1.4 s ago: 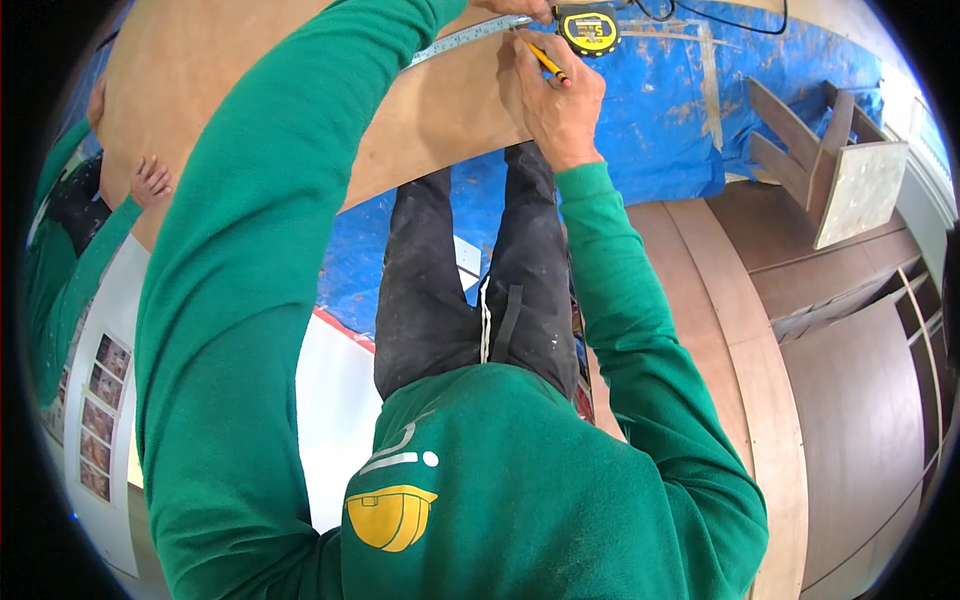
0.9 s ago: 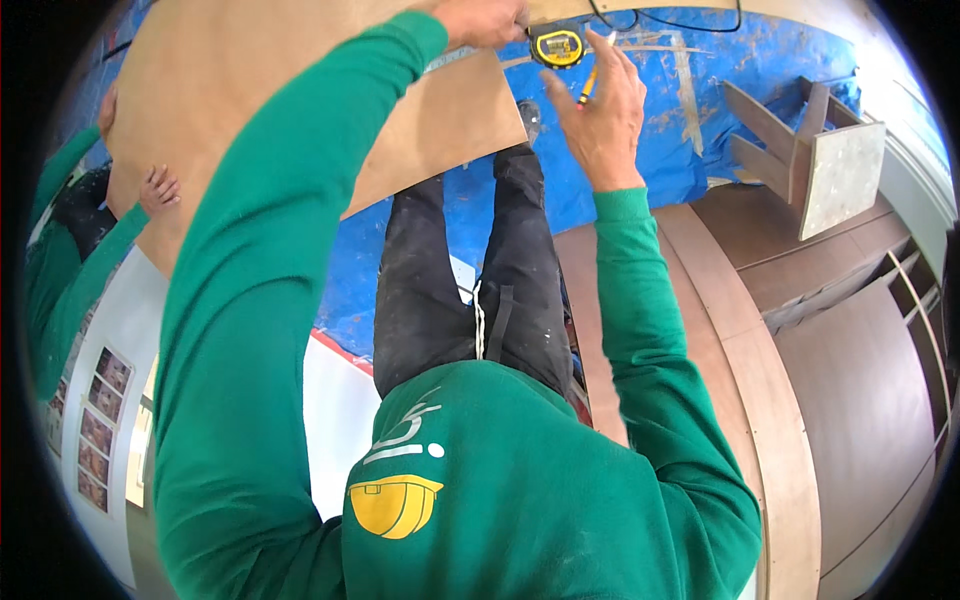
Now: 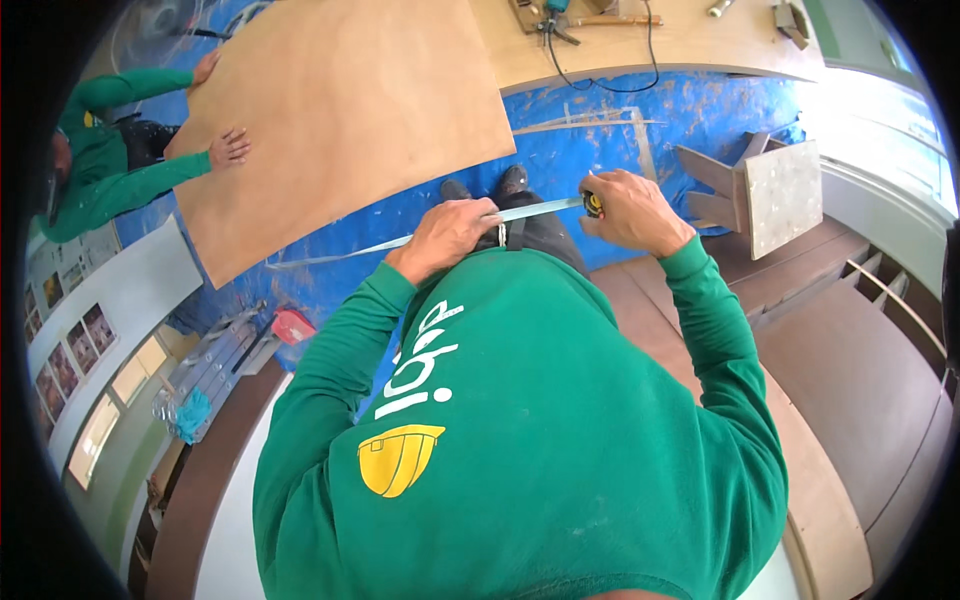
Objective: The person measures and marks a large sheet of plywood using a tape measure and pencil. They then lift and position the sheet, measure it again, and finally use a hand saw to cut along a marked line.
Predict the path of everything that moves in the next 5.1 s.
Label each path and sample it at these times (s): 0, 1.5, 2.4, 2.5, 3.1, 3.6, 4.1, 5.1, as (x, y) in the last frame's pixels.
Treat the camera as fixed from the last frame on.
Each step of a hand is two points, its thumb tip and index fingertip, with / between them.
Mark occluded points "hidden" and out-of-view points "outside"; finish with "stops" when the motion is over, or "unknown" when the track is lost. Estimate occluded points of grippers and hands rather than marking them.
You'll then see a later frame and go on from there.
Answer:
yellow and black tape measure: (593, 202) (677, 11) stops
large plywood sheet: (342, 120) (342, 120) (342, 120) (340, 111) (319, 120) (324, 125) (292, 130) (292, 130)
left hand: (495, 221)/(489, 218) (595, 311)/(583, 313) (405, 229)/(412, 234) (375, 213)/(388, 217) (343, 200)/(344, 199) (367, 203)/(373, 203) (445, 295)/(444, 295) (315, 326)/(323, 326)
right hand: (594, 220)/(596, 194) (666, 20)/(680, 4) (536, 120)/(543, 118) (522, 118)/(531, 114) (523, 119)/(534, 123) (555, 124)/(566, 131) (530, 211)/(534, 201) (384, 346)/(402, 354)

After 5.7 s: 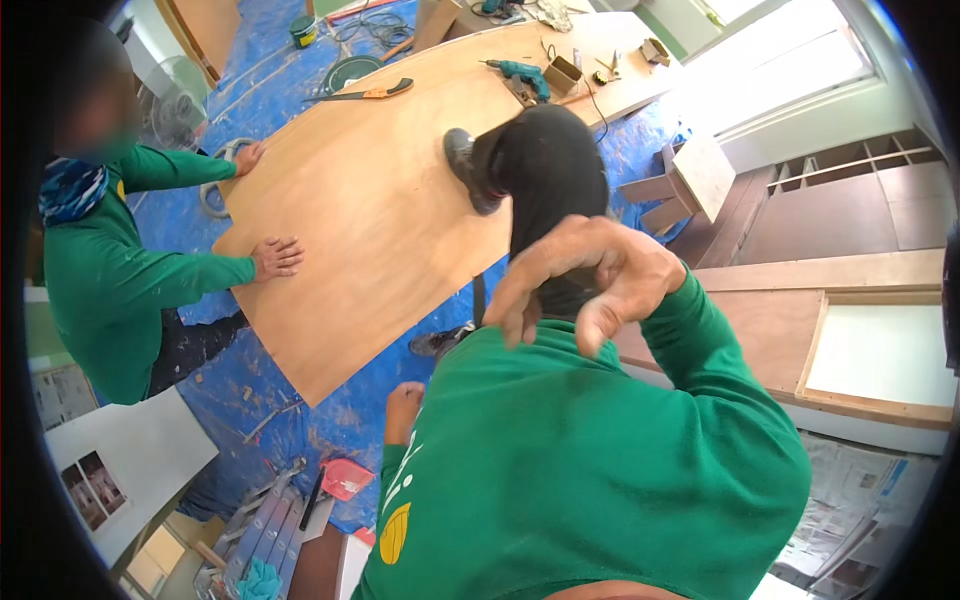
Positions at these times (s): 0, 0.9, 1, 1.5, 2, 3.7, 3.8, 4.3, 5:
hand saw with orange and black handle: (367, 93) (367, 93) (367, 93) (389, 85) (410, 78) (287, 361) (287, 362) (288, 363) (299, 346)
left hand: (421, 389)/(421, 391) (374, 357)/(370, 371) (367, 322)/(342, 320) (381, 289)/(334, 290) (335, 313)/(321, 321) (289, 370)/(307, 376) stops
right hand: (586, 369)/(495, 318) (428, 80)/(430, 86) (428, 83)/(430, 90) (409, 97)/(400, 92) (424, 85)/(435, 75) (289, 355)/(294, 352) (289, 356)/(295, 351) (293, 357)/(295, 352) (307, 333)/(311, 327)

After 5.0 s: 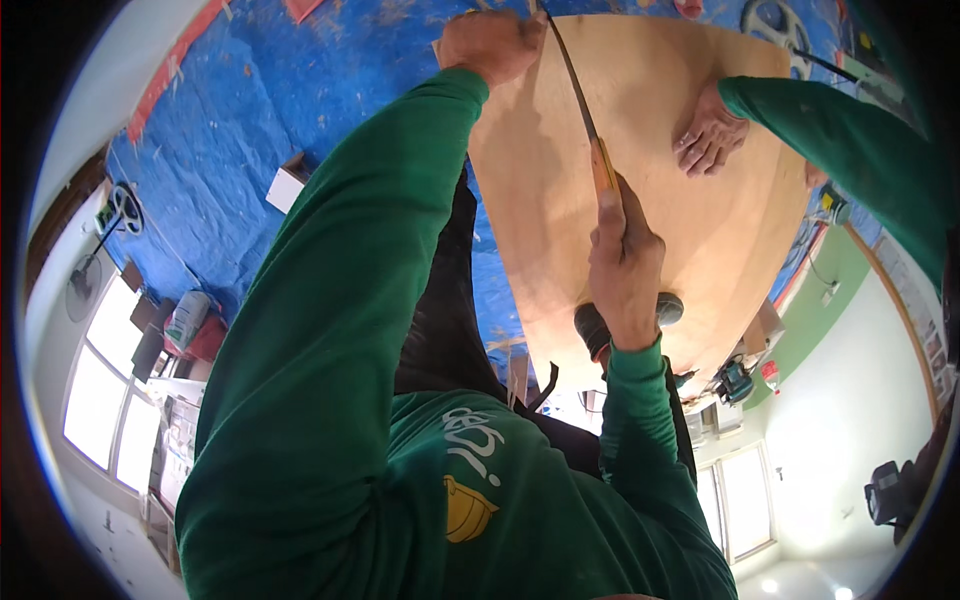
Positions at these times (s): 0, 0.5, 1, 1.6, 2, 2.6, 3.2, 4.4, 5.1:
hand saw with orange and black handle: (597, 147) (563, 44) (558, 37) (556, 40) (597, 163) (600, 173) (598, 174) (564, 35) (589, 106)
left hand: (543, 22)/(511, 37) (531, 18)/(514, 34) (529, 18)/(506, 34) (522, 20)/(500, 38) (520, 15)/(496, 34) (515, 15)/(492, 35) (517, 16)/(495, 34) (540, 22)/(522, 32) (530, 17)/(516, 27)
right hand: (612, 198)/(607, 179) (576, 72)/(577, 65) (558, 64)/(569, 59) (555, 81)/(566, 73) (582, 223)/(596, 204) (584, 220)/(597, 201) (583, 224)/(598, 205) (567, 64)/(575, 75) (596, 143)/(589, 107)

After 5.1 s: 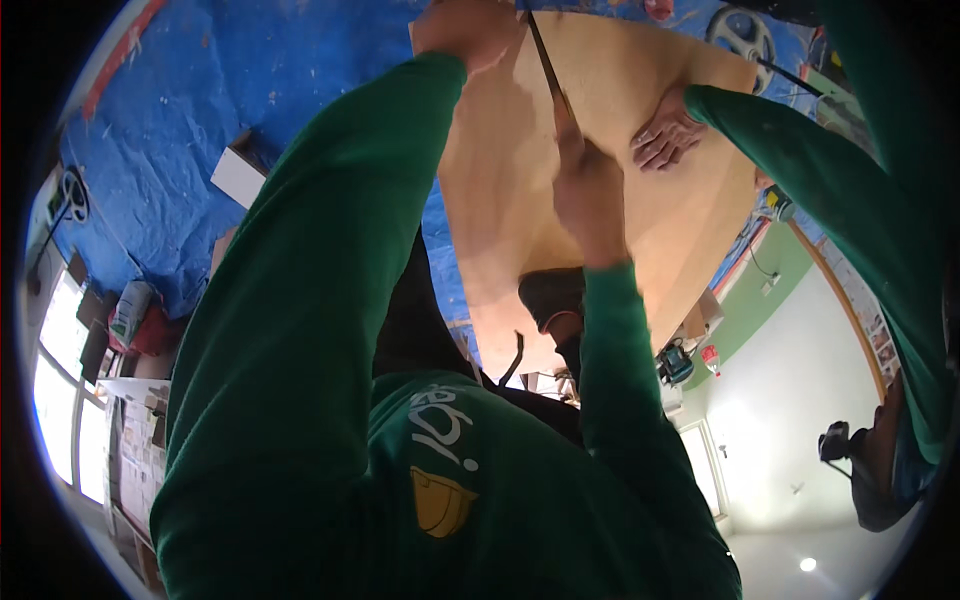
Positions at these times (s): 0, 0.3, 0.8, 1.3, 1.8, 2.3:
hand saw with orange and black handle: (559, 102) (555, 83) (563, 152) (567, 184) (558, 119) (544, 59)
right hand: (564, 139)/(561, 104) (549, 117)/(555, 128) (564, 189)/(559, 197) (574, 210)/(561, 217) (564, 146)/(555, 165) (537, 84)/(542, 87)

